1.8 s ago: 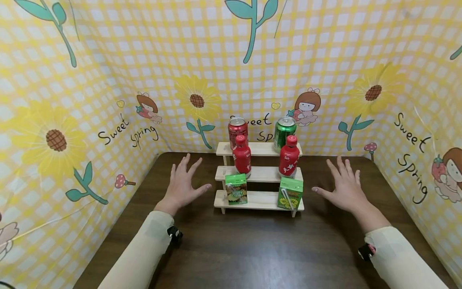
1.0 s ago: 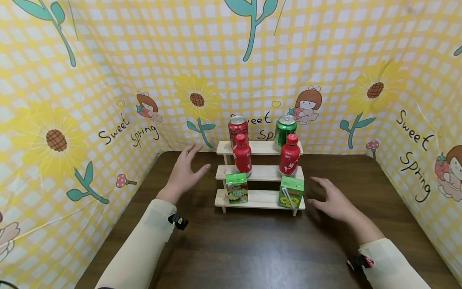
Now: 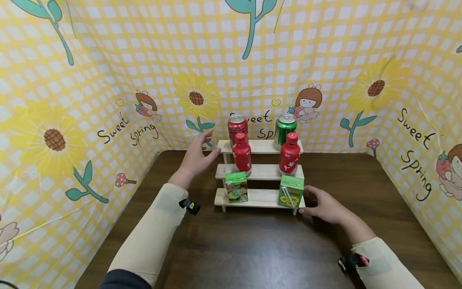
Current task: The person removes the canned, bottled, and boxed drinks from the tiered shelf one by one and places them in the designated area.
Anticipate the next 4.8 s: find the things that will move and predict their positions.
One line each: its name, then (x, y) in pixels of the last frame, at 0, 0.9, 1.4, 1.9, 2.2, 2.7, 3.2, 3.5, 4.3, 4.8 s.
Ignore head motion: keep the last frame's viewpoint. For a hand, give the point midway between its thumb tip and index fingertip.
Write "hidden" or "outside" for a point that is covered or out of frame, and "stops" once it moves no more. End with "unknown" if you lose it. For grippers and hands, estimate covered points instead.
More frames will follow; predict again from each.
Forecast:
red soda can: (238, 128) (238, 128) (238, 128) (238, 128) (238, 128) (238, 128) (237, 128) (234, 128) (218, 131) (209, 133)
left hand: (210, 138) (217, 130) (222, 125) (226, 122) (229, 122) (232, 122) (231, 122) (227, 123) (211, 121) (202, 123)

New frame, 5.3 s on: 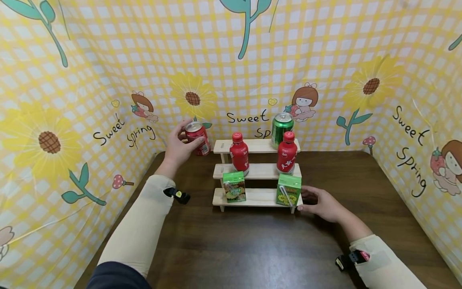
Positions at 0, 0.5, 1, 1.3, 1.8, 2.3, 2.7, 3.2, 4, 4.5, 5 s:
red soda can: (198, 138) (193, 144) (190, 152) (190, 158) (188, 163) (187, 168) (185, 171) (183, 174) stops
left hand: (192, 128) (185, 135) (183, 144) (183, 149) (181, 154) (179, 160) (178, 163) (177, 166) stops

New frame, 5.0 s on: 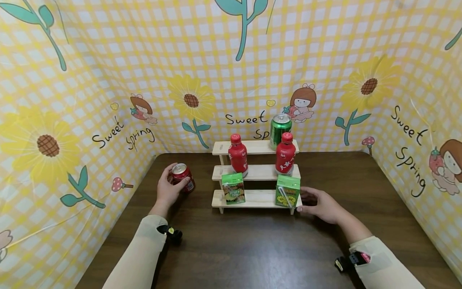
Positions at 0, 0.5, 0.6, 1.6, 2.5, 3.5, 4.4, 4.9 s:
left hand: (176, 170) (175, 168) (175, 166) (174, 153) (180, 141) (197, 129) (212, 123) (222, 121)

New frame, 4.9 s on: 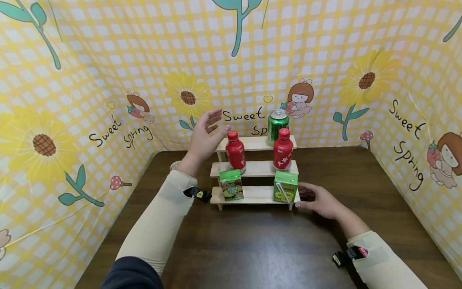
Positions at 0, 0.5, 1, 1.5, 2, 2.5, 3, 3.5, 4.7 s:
green soda can: (278, 126) (278, 126) (278, 126) (278, 126) (278, 126) (280, 127) (279, 127) (279, 126) (258, 103)
left hand: (218, 118) (234, 115) (248, 113) (267, 110) (274, 109) (276, 111) (276, 114) (276, 116) (253, 91)

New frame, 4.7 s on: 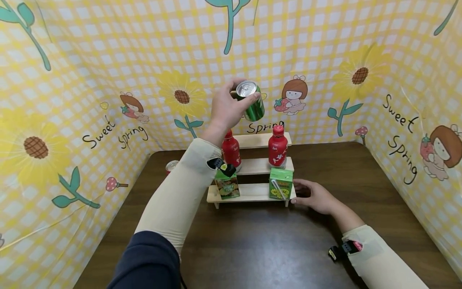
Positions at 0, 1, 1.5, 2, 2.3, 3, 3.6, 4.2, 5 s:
green soda can: (250, 101) (206, 107) (191, 122) (183, 141) (180, 155) (177, 178) (174, 189) (172, 191) (168, 190)
left hand: (245, 89) (201, 96) (187, 110) (180, 131) (178, 145) (175, 169) (172, 179) (171, 180) (171, 170)

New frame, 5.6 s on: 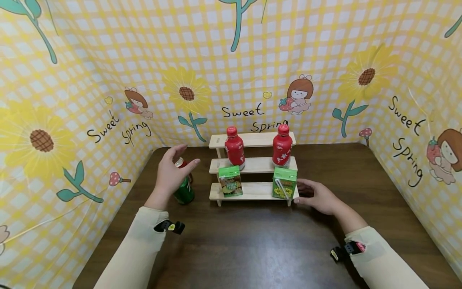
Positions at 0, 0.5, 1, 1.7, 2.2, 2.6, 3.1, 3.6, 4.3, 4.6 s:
red drink bottle: (235, 148) (235, 148) (235, 148) (235, 148) (235, 148) (235, 148) (234, 148) (226, 144) (206, 147) (198, 154)
left hand: (186, 152) (200, 145) (209, 140) (224, 134) (230, 137) (231, 137) (230, 136) (221, 133) (201, 136) (193, 142)

